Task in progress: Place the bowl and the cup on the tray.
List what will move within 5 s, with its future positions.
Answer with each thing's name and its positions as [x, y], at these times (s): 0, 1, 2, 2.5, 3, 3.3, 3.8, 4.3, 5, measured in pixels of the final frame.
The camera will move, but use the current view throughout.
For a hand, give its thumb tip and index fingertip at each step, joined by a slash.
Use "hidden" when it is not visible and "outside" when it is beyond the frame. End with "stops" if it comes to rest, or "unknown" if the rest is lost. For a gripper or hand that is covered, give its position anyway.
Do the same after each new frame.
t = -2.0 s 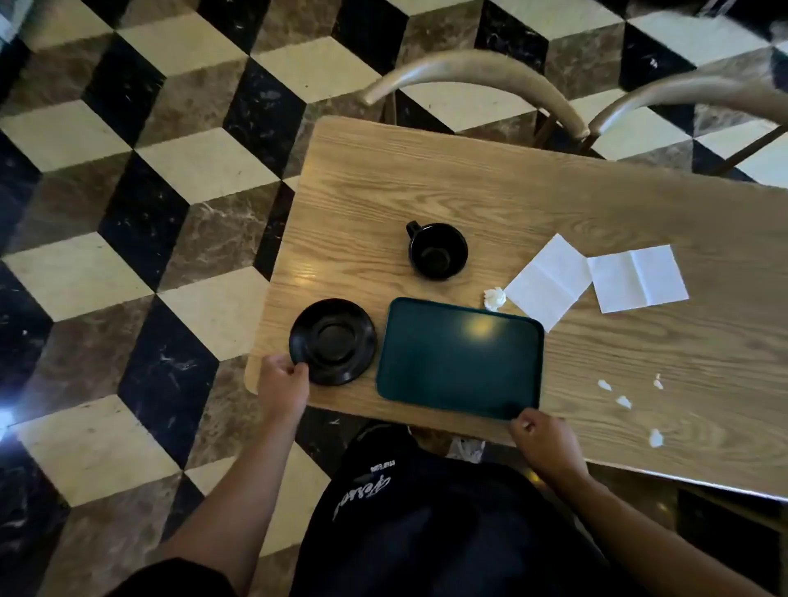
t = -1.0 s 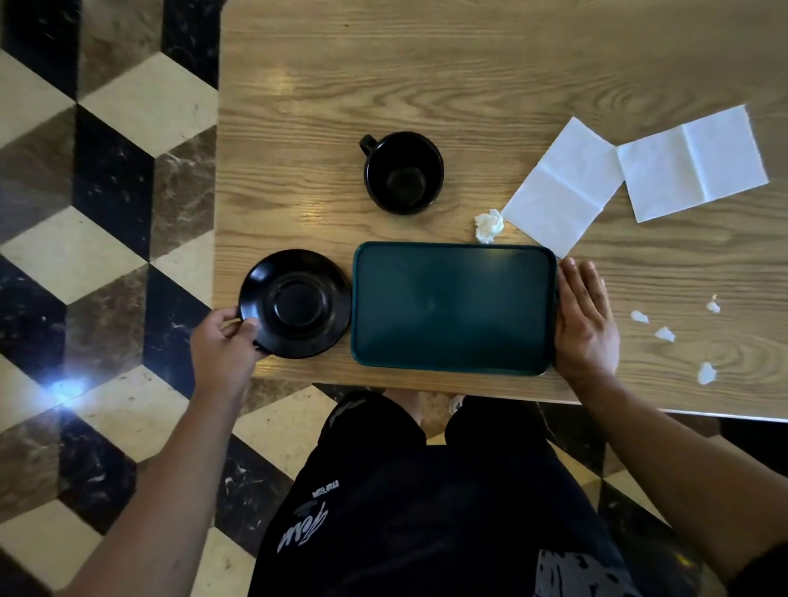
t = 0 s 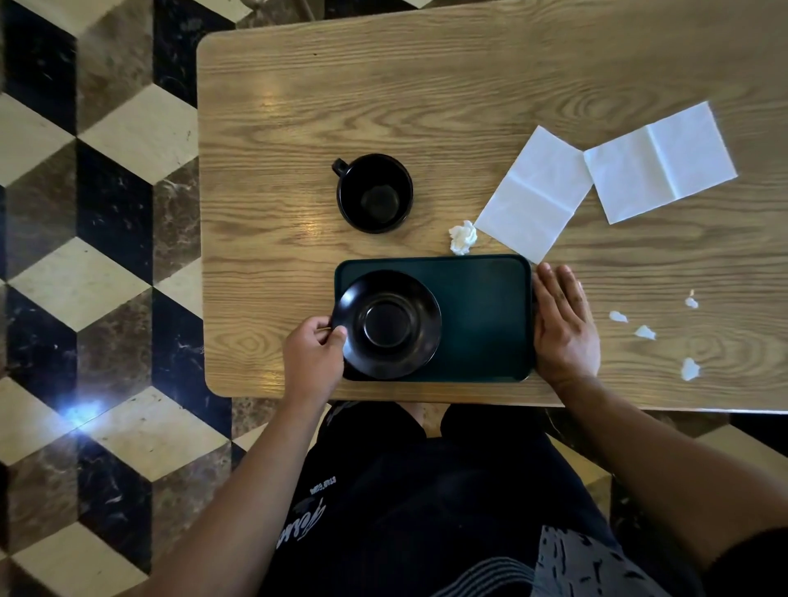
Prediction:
black cup: [374, 193] [374, 193] [374, 193] [374, 193] [374, 193] [374, 193] [374, 193] [389, 199] [446, 278]
left hand: [341, 327]/[342, 323] [334, 331]/[325, 329] [300, 276]/[291, 248] [321, 251]/[302, 222] [322, 249]/[304, 223] stops
right hand: [546, 301]/[543, 274] [547, 302]/[543, 275] [548, 302]/[544, 276] [550, 302]/[543, 276] [551, 302]/[544, 275] [555, 301]/[545, 273] [338, 229]/[400, 147] [369, 243]/[416, 158] [430, 323]/[460, 233]

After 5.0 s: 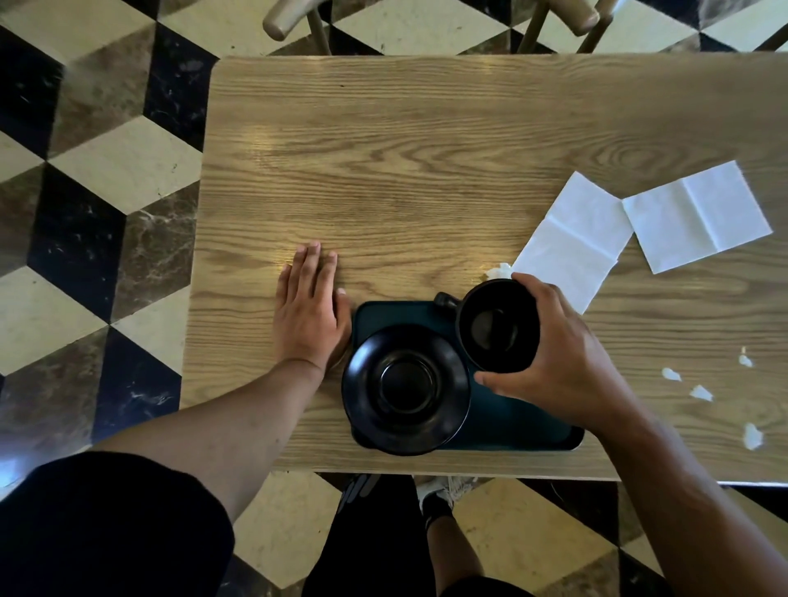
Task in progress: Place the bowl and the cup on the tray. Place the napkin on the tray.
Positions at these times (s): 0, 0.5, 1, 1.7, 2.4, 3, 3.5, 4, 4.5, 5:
white paper napkin: [575, 241] [575, 241] [575, 241] [575, 241] [575, 241] [599, 249] [581, 464] [529, 422] [513, 417] [516, 408]
left hand: [333, 288]/[324, 255] [334, 288]/[324, 254] [334, 289]/[323, 255] [334, 288]/[325, 258] [486, 235]/[501, 196] [483, 228]/[501, 196] stops
right hand: [480, 378]/[514, 274] [474, 386]/[516, 274] [501, 391]/[534, 313] [547, 359]/[547, 318] [604, 249]/[602, 233] [637, 257]/[637, 252] [599, 431]/[608, 435] [578, 391]/[582, 374] [530, 422]/[544, 392] [527, 413]/[545, 389]

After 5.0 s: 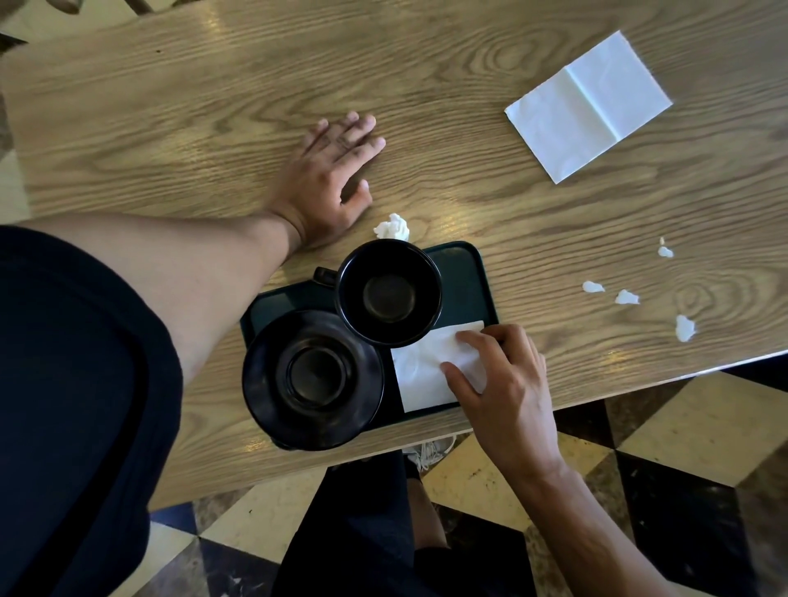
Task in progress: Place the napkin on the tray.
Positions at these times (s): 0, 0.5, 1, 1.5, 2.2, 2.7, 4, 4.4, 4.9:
white paper napkin: [589, 107] [589, 107] [589, 107] [573, 108] [564, 118] [549, 155] [444, 369] stops
right hand: [450, 368]/[464, 338] [451, 373]/[462, 343] [565, 206]/[561, 192] [596, 112]/[596, 103] [597, 117]/[596, 120] [575, 180]/[591, 165] [457, 347]/[458, 314] [457, 349]/[465, 301] [490, 339]/[498, 310]

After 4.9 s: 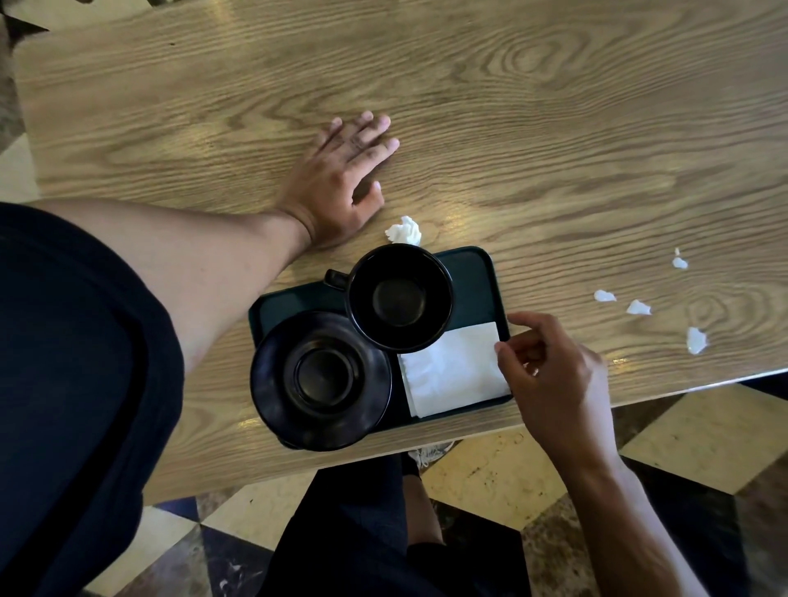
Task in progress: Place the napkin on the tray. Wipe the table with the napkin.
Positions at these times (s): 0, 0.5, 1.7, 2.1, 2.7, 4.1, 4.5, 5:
white paper napkin: [453, 369] [453, 369] [453, 369] [453, 369] [452, 368] [529, 216] [518, 201] [691, 226]
crumpled white tissue ball: [403, 231] [403, 231] [467, 305] stops
left hand: [376, 183]/[388, 137] [376, 183]/[388, 135] [376, 182]/[387, 137] [375, 182]/[387, 137] [376, 182]/[387, 137] [375, 181]/[388, 137] [374, 180]/[388, 137] [563, 160]/[571, 121]
right hand: [500, 346]/[509, 318] [480, 265]/[474, 251] [473, 321]/[469, 290] [490, 324]/[494, 289] [493, 336]/[490, 312] [599, 237]/[602, 208] [517, 218]/[529, 199] [705, 245]/[698, 223]

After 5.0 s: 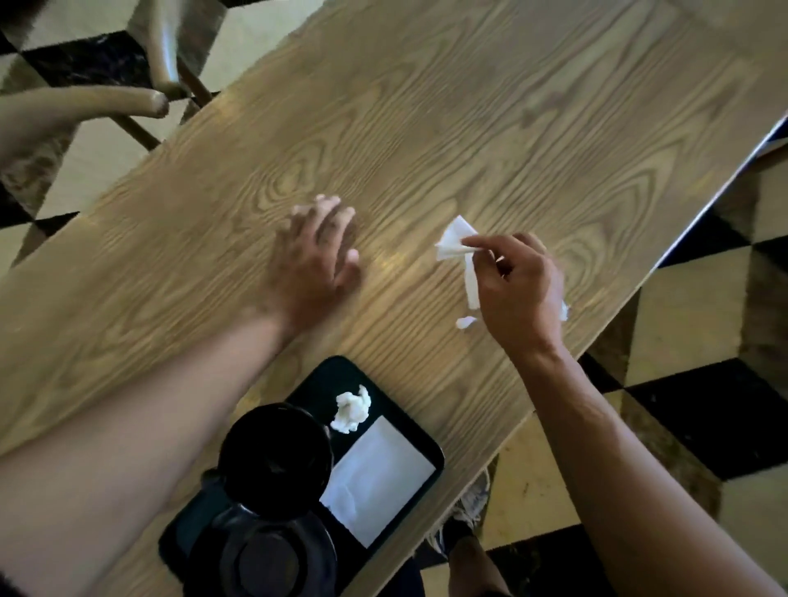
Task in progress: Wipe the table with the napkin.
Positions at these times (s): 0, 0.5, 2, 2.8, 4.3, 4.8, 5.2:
white paper napkin: [464, 252] [529, 233] [481, 360] [460, 284] [529, 340] [511, 327] [575, 272]
left hand: [357, 244]/[347, 209] [400, 224]/[396, 189] stops
right hand: [494, 250]/[478, 238] [536, 223]/[531, 226] [496, 358]/[484, 359] [475, 304]/[465, 305] [542, 345]/[532, 338] [531, 326]/[518, 319] [561, 254]/[578, 282]

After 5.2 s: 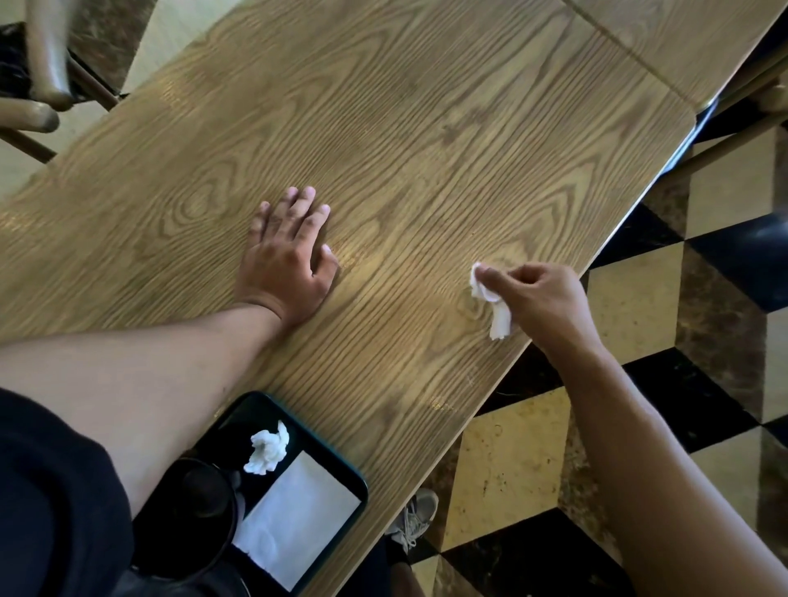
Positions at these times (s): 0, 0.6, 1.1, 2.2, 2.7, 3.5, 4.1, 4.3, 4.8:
white paper napkin: [490, 297] [491, 237] [448, 316] [453, 315] [418, 413] [451, 299] [375, 363] [315, 378] [225, 419]
left hand: [323, 245]/[317, 205] [324, 246]/[317, 205] [324, 246]/[318, 205] [324, 247]/[318, 207] [323, 246]/[317, 205] [325, 247]/[317, 207] [320, 249]/[316, 213] [316, 254]/[313, 218] [158, 327]/[145, 289]
right hand: [480, 276]/[497, 304] [493, 240]/[487, 234] [450, 321]/[445, 309] [466, 299]/[465, 294] [422, 423]/[417, 417] [456, 305]/[458, 297] [378, 371]/[369, 363] [314, 373]/[307, 372] [235, 420]/[221, 413]

